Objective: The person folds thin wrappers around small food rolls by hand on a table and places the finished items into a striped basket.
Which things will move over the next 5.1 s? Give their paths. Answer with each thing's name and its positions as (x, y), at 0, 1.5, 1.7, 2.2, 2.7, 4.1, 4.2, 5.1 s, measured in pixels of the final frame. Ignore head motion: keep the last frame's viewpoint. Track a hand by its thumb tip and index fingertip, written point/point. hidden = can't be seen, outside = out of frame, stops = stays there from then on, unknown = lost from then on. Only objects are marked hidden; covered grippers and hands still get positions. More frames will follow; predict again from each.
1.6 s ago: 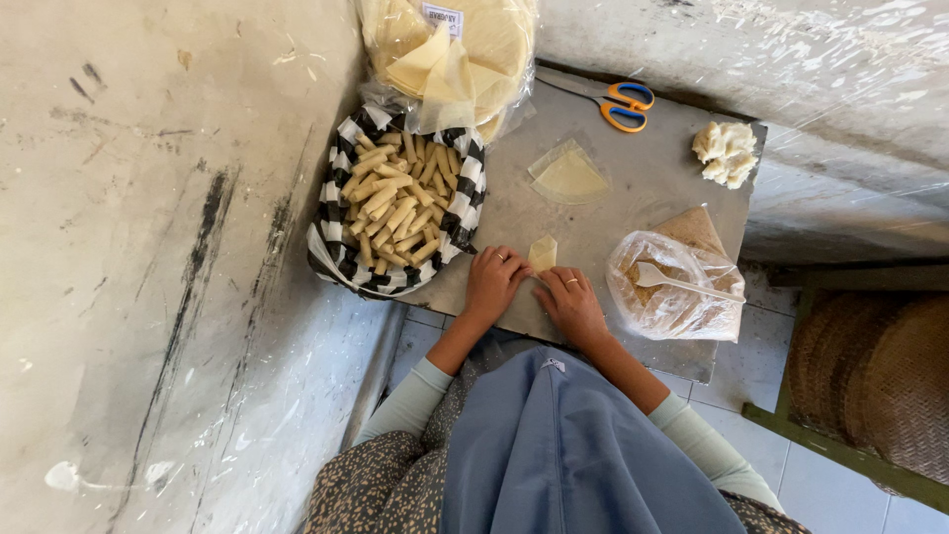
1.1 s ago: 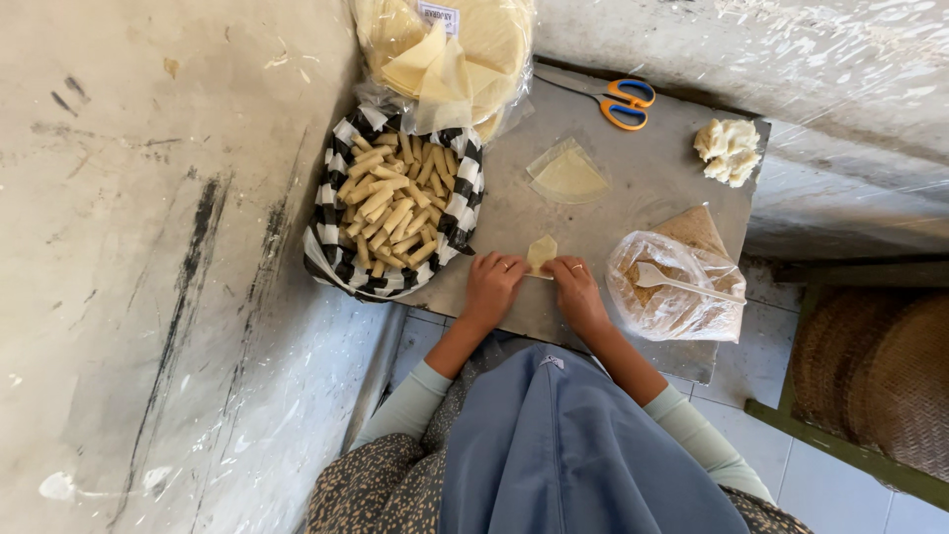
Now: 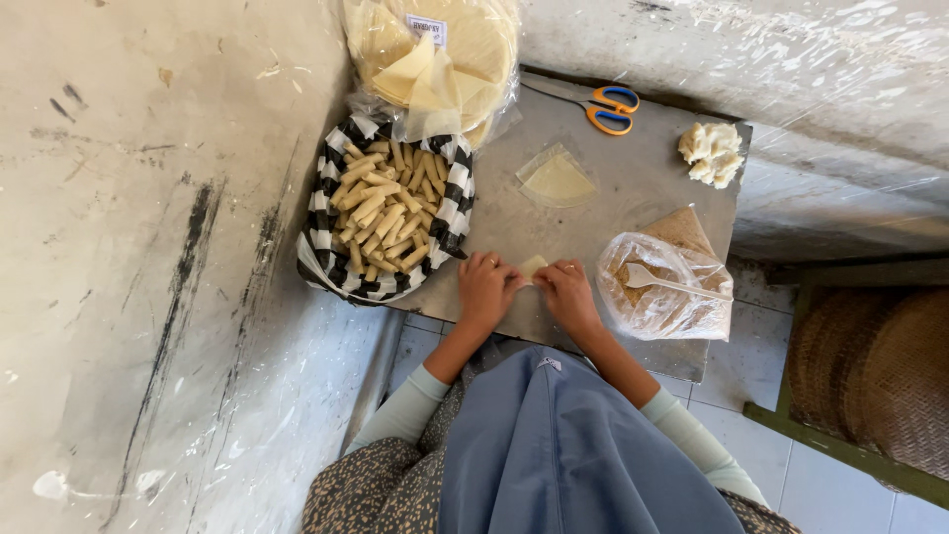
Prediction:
white plastic spoon: (664, 283) (667, 287) (681, 294) (698, 308) (578, 252) (669, 272) (681, 277) (664, 288)
thin triangular pastry wrapper: (558, 179) (558, 179) (558, 179) (560, 223) (535, 235) (540, 243) stops
left hand: (524, 279)/(515, 273) (376, 215)/(357, 196) (514, 232)/(511, 214) (560, 263)/(552, 248) (510, 242)/(494, 228) (520, 253)/(510, 233) (523, 260)/(513, 235) (516, 264)/(514, 257)
right hand: (539, 279)/(538, 273) (715, 293)/(704, 291) (732, 304)/(722, 303) (762, 327)/(750, 325) (627, 253)/(619, 248) (729, 274)/(718, 273) (743, 277)/(730, 277) (560, 254)/(570, 243)

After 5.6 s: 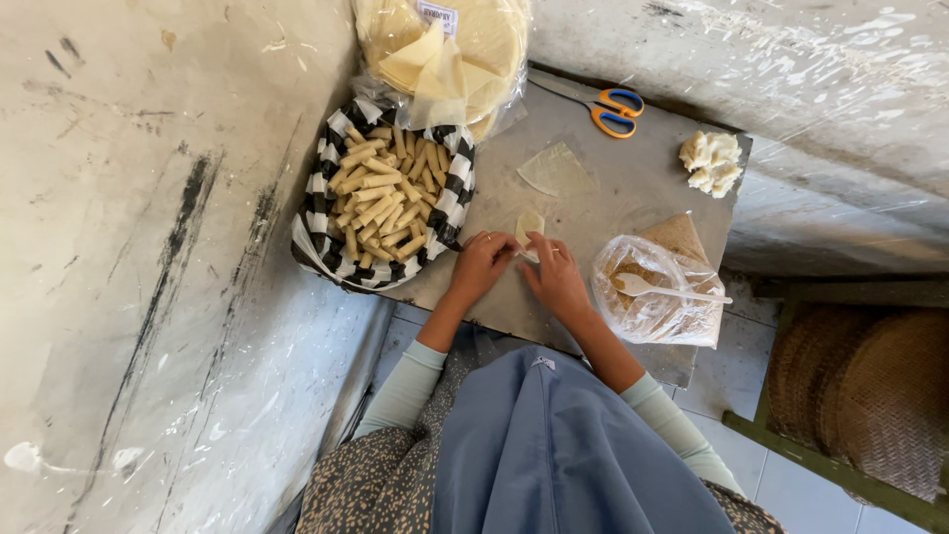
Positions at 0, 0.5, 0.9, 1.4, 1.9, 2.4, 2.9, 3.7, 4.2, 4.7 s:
white plastic spoon: (660, 291) (660, 291) (660, 291) (660, 291) (660, 291) (660, 291) (660, 291) (681, 298) (683, 308) (683, 300)
thin triangular pastry wrapper: (529, 234) (525, 236) (528, 231) (528, 230) (523, 261) (534, 226) (540, 239) hidden hidden hidden
thin triangular pastry wrapper: (553, 171) (553, 171) (553, 171) (553, 171) (553, 171) (553, 171) (553, 171) (553, 171) (577, 176) (540, 239)
left hand: (513, 253)/(513, 247) (514, 244)/(507, 227) (522, 250)/(514, 237) (518, 238)/(515, 235) (515, 268)/(509, 265) (533, 225)/(531, 213) (540, 240)/(534, 232) (542, 186)/(521, 165) (583, 151)/(574, 142) (526, 241)/(515, 222)
right hand: (526, 265)/(531, 236) (522, 242)/(534, 221) (532, 246)/(536, 237) (531, 244)/(534, 235) (537, 264)/(540, 257) (552, 268)/(542, 227) (712, 300)/(739, 298) (728, 308)/(719, 304) (736, 327)/(724, 324) (734, 315)/(725, 314)

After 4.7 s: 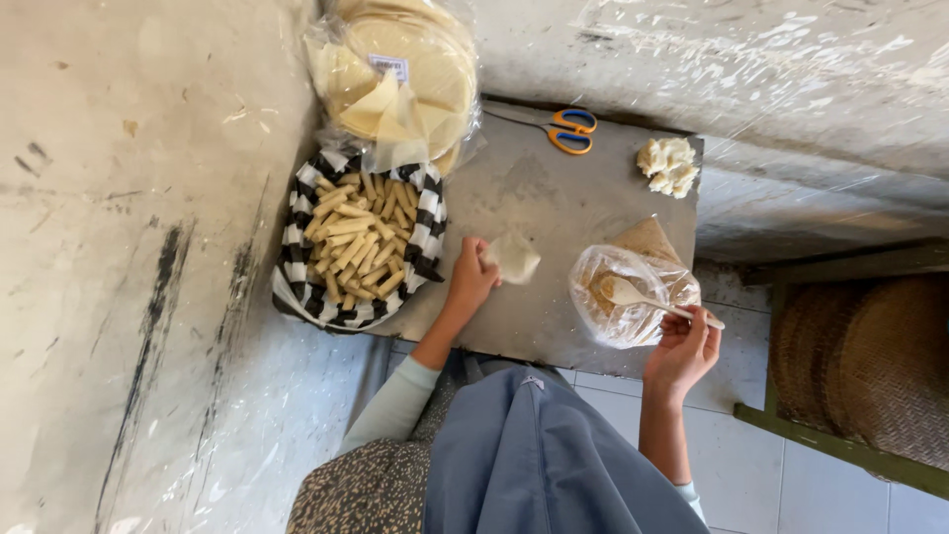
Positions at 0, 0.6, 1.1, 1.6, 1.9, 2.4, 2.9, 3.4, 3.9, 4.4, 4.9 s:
white plastic spoon: (652, 303) (513, 290) (552, 289) (617, 295) stops
thin triangular pastry wrapper: (513, 258) (491, 278) (495, 282) (499, 281) (500, 282) (486, 278) (486, 281) (484, 281) (485, 273) stops
left hand: (497, 262)/(484, 245) (467, 275)/(454, 259) (470, 292)/(457, 269) (481, 305)/(473, 271) (480, 304)/(475, 273) (479, 303)/(474, 272) (477, 292)/(465, 269) (469, 301)/(462, 269) (476, 281)/(467, 264) (481, 289)/(476, 284) (479, 283)/(473, 281)
right hand: (702, 312)/(693, 312) (525, 294)/(524, 288) (578, 301)/(577, 298) (667, 288)/(726, 293) (529, 295)/(541, 280) (490, 295)/(493, 274) (506, 303)/(487, 273) (493, 315)/(489, 270) (491, 288)/(488, 263) (492, 296)/(492, 286) (491, 284)/(492, 277)

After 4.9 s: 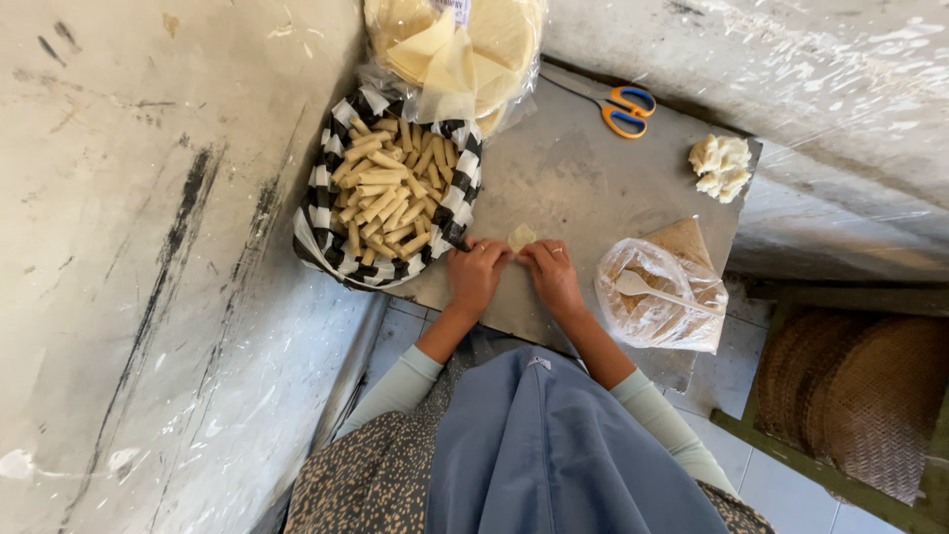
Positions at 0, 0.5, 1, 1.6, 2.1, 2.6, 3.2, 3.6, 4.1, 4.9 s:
thin triangular pastry wrapper: (519, 243) (514, 255) (515, 230) (462, 152) hidden hidden hidden hidden hidden hidden
stack of triangular wrappers: (449, 79) (449, 79) (449, 79) (449, 79) (433, 48) (485, 106) (548, 225) (564, 270) (552, 270) (503, 261)
left hand: (511, 254)/(506, 252) (508, 259)/(498, 250) (491, 272)/(484, 255) (478, 270)/(468, 253) (472, 264)/(468, 251) (481, 268)/(482, 266) (531, 244)/(549, 232) (557, 293)/(560, 271) (546, 275)/(543, 253) (500, 257)/(507, 249)
right hand: (522, 257)/(525, 250) (530, 258)/(526, 251) (541, 257)/(529, 205) (458, 158)/(460, 142) (419, 69)/(419, 55) (501, 89)/(488, 86) (593, 251)/(600, 233) (598, 282)/(601, 265) (599, 253)/(603, 242) (542, 71)/(539, 68)

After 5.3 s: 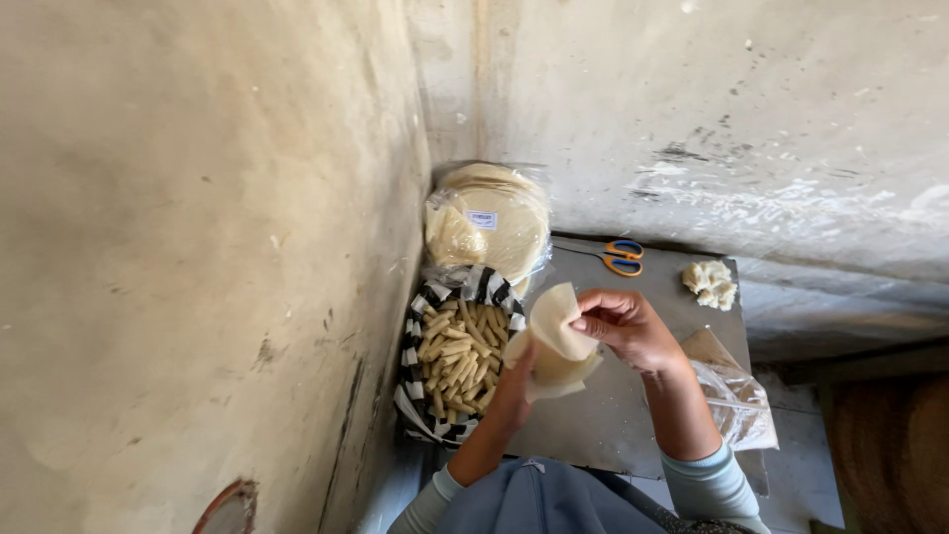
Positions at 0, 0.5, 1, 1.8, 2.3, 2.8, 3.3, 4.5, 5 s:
stack of triangular wrappers: (555, 360) (526, 355) (503, 352) (553, 396) (552, 381) (555, 376) (551, 380) stops
thin triangular pastry wrapper: (559, 319) (565, 346) (551, 348) (577, 336) (585, 321) (588, 322) (588, 322) hidden hidden
left hand: (526, 347)/(541, 336) (533, 361)/(522, 336) (524, 365)/(506, 337) (557, 389)/(558, 379) (550, 388)/(549, 369) (535, 363)/(551, 364) (541, 371)/(551, 360) (548, 379)/(554, 370) (544, 374)/(555, 373)
right hand: (579, 321)/(570, 313) (592, 340)/(588, 320) (593, 362)/(588, 348) (583, 319)/(585, 305) (595, 311)/(607, 294) (577, 343)/(584, 337) (561, 373)/(570, 366) (583, 325)/(605, 309) (576, 364)/(581, 358)

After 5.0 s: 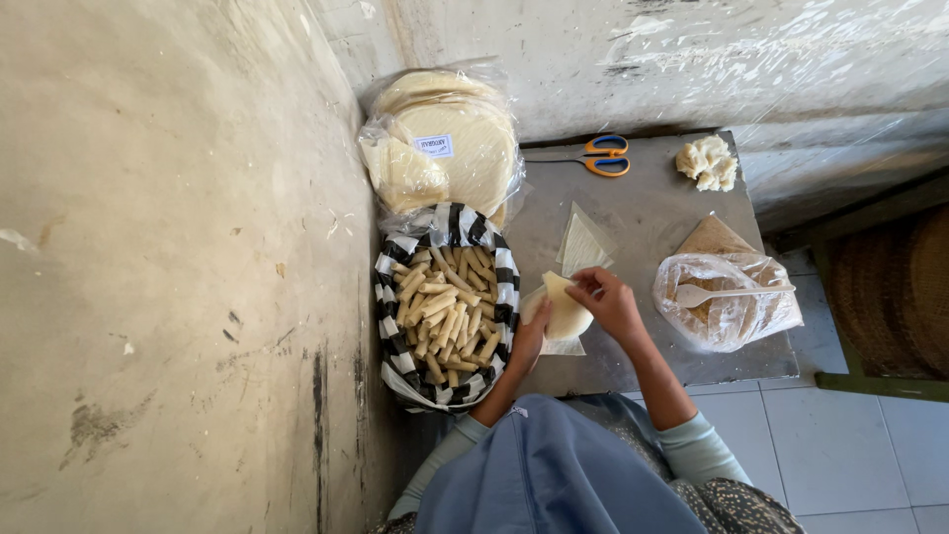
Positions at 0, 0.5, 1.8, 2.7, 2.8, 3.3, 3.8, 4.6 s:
right hand: (577, 284)/(581, 276) (581, 253)/(585, 252) (596, 253)/(595, 247) (603, 266)/(615, 246) (600, 264)/(618, 244) (567, 299)/(577, 288) (579, 285)/(583, 278) (589, 271)/(582, 267)

